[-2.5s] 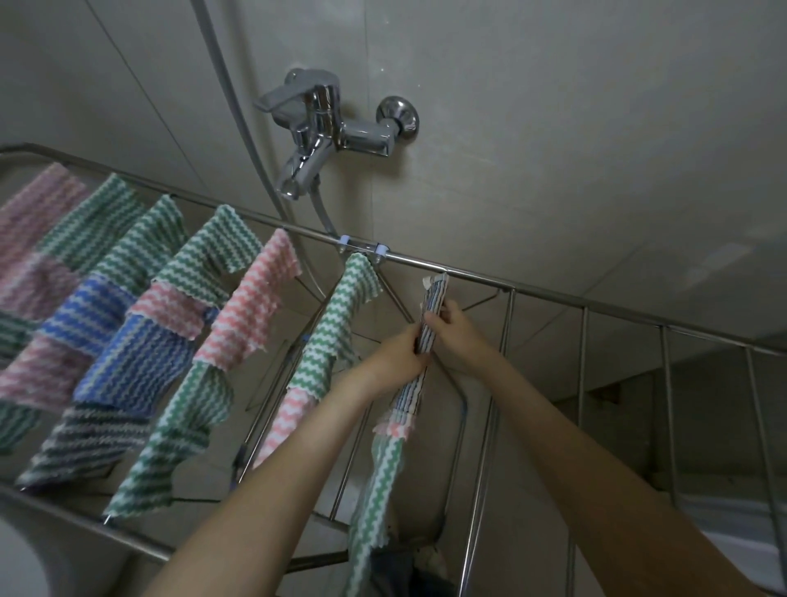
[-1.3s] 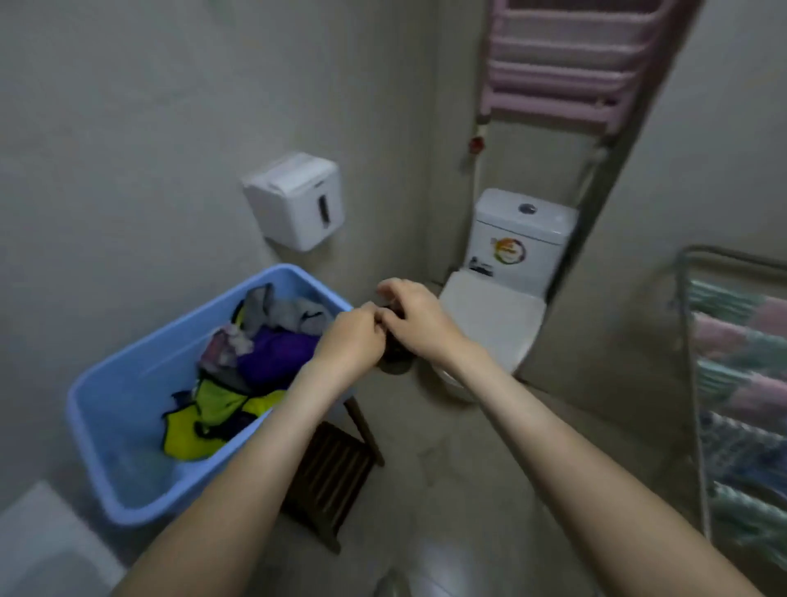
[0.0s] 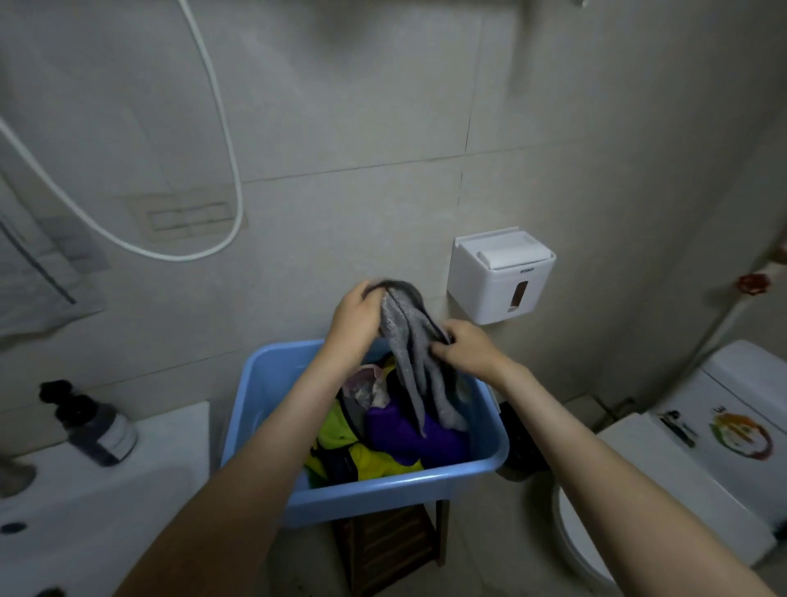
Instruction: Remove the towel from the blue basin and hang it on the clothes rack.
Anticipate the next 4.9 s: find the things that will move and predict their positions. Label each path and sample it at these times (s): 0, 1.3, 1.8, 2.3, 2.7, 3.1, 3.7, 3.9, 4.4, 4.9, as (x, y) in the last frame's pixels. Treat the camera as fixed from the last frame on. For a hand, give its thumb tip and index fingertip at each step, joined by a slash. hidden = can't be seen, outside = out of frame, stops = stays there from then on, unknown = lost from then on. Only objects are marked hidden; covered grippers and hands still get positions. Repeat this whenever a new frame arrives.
gray towel: (412, 345) (379, 302) (384, 390) (381, 391) (377, 395) (391, 382) (717, 560) outside hidden hidden
left hand: (379, 288)/(397, 290) (315, 260)/(327, 251) (337, 419)/(332, 432) (367, 388)/(356, 394) (366, 363)/(365, 361) (433, 349)/(438, 347) (668, 398)/(616, 404) outside unknown
right hand: (431, 347)/(428, 345) (488, 265)/(465, 280) (458, 403)/(458, 413) (388, 388)/(397, 383) (390, 374)/(403, 334) (424, 346)/(433, 326) outside outside unknown

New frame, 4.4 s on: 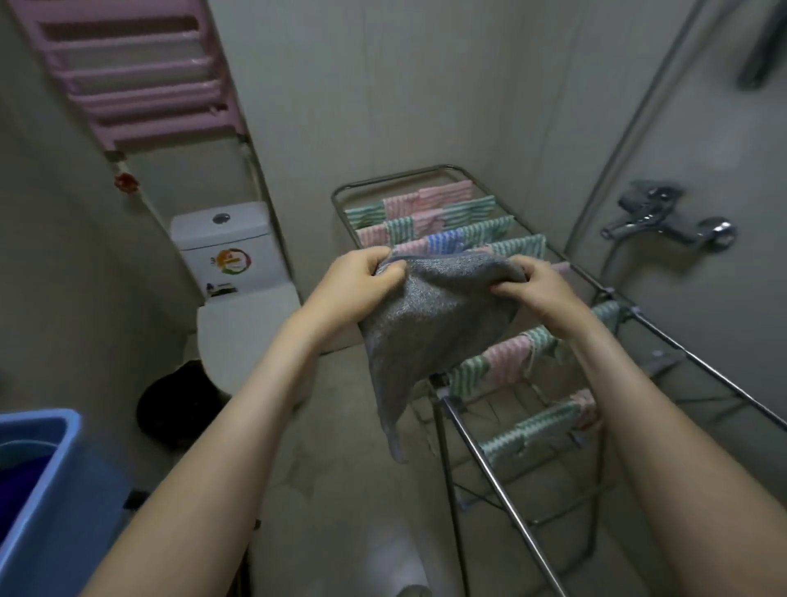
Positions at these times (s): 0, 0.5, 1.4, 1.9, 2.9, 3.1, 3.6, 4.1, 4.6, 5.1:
gray towel: (437, 314) (566, 353) outside (683, 502) (595, 497) (614, 498) (628, 481) (608, 504) (618, 525) hidden
left hand: (403, 261)/(375, 275) (553, 295)/(518, 309) (718, 408)/(721, 447) (602, 448)/(581, 467) (533, 454)/(519, 439) (596, 461)/(574, 465) (614, 450)/(593, 449) (588, 505)/(573, 505) (532, 449)/(512, 431) (210, 436)/(200, 423)
right hand: (495, 292)/(493, 280) (652, 324)/(679, 317) outside (722, 453)/(740, 448) (633, 417)/(649, 399) (685, 424)/(701, 420) (685, 437)/(697, 427) (623, 481)/(619, 457) (567, 454)/(558, 409) (267, 424)/(257, 391)

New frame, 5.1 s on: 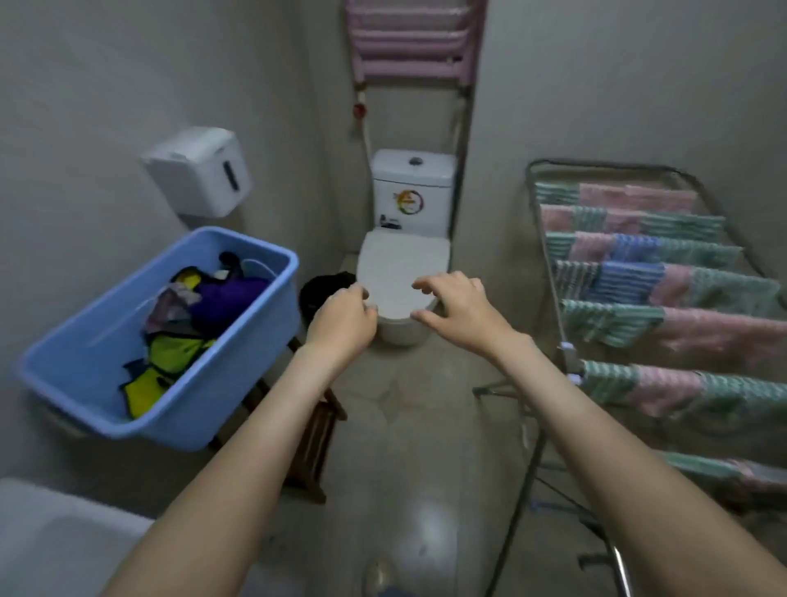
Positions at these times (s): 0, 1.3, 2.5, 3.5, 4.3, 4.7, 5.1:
purple towel: (228, 299) (198, 264) (134, 203) (176, 283) (188, 320) (185, 311) (164, 296)
left hand: (371, 298)/(365, 289) (171, 266)/(166, 270) (107, 235)/(111, 235) (139, 316)/(143, 331) (127, 338)/(119, 331) (140, 328)/(131, 327) (101, 295)/(92, 293)
right hand: (413, 308)/(413, 282) (148, 229)/(154, 229) (146, 144)/(145, 165) (239, 241)/(227, 243) (181, 269)/(173, 271) (169, 273)/(167, 270) (172, 243)/(161, 238)

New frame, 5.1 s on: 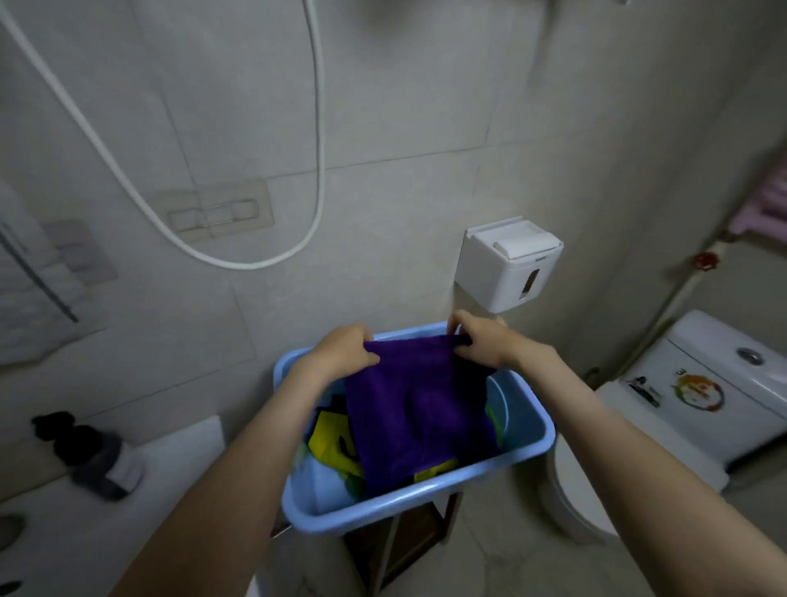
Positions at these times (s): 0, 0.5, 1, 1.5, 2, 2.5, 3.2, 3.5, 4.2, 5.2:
purple towel: (418, 404) (416, 412) (433, 398) (426, 387) (493, 348) outside hidden hidden hidden hidden
left hand: (374, 356)/(369, 345) (365, 355)/(366, 347) (363, 355)/(362, 351) (400, 330)/(385, 341) (450, 267)/(441, 268) (738, 338)/(733, 366) unknown
right hand: (457, 347)/(452, 335) (462, 363)/(456, 362) (471, 336)/(481, 323) (502, 298)/(498, 310) (636, 298)/(640, 303) outside unknown

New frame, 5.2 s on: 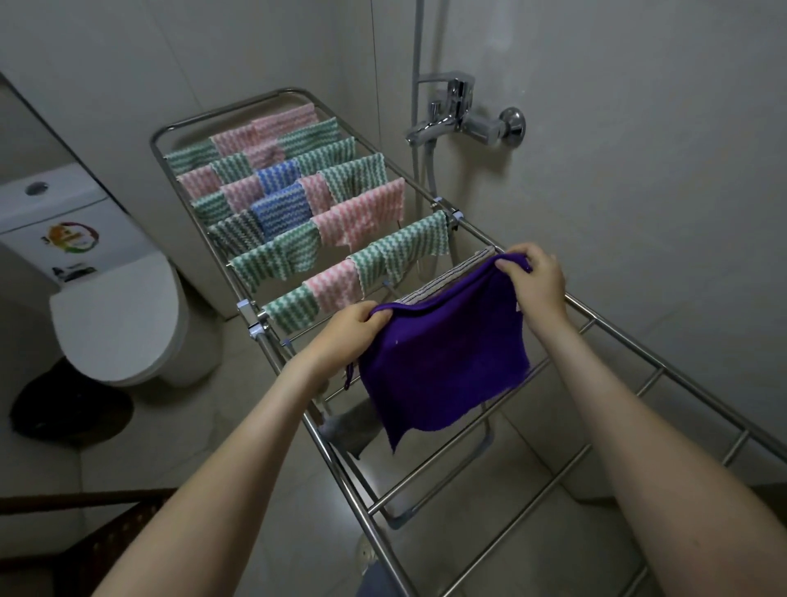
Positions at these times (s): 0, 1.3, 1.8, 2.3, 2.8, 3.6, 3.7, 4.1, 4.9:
purple towel: (445, 351) (432, 333) (431, 332) (430, 338) (466, 310) (457, 331) (458, 332) (468, 338) (475, 328)
left hand: (391, 309)/(389, 324) (388, 302)/(380, 318) (405, 298)/(415, 313) (394, 291)/(398, 309) (413, 272)/(429, 281) (406, 310)/(407, 318) (408, 312)/(407, 319) (423, 319)/(405, 320) (381, 373)/(380, 375)
right hand: (496, 258)/(499, 254) (478, 301)/(481, 274) (502, 309)/(514, 305) (505, 306)/(504, 307) (543, 261)/(538, 271) (520, 294)/(517, 301) (524, 289)/(520, 297) (509, 279)/(519, 273) (418, 351)/(423, 352)

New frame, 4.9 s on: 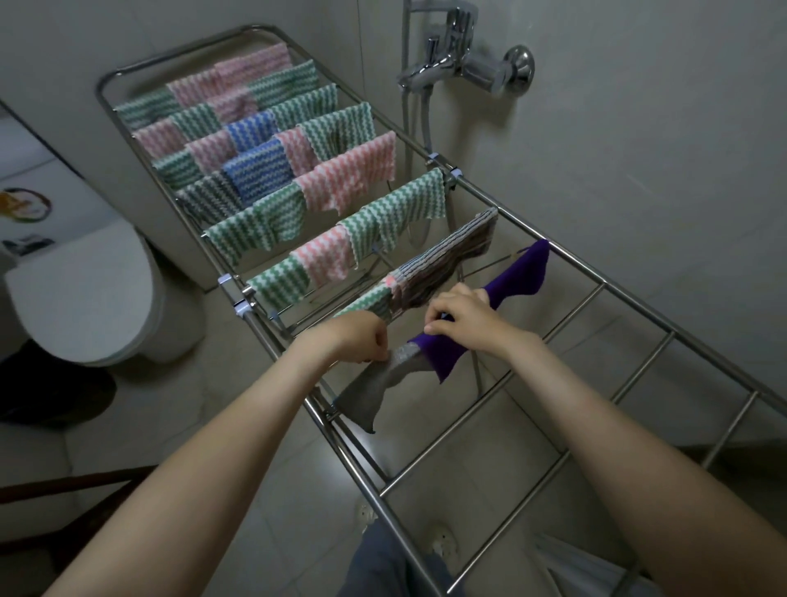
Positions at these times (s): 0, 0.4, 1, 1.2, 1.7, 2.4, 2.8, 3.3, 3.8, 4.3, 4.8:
purple towel: (486, 302) (472, 314) (468, 316) (466, 319) (489, 315) hidden hidden hidden hidden hidden hidden
left hand: (382, 351)/(380, 354) (394, 369)/(374, 373) (407, 363)/(385, 368) (406, 360)/(386, 365) (331, 324)/(323, 316) outside outside outside outside outside unknown
right hand: (421, 327)/(426, 328) (452, 302)/(449, 296) (495, 283)/(488, 291) (484, 282)/(498, 279) (375, 312)/(369, 292) outside outside outside outside outside outside

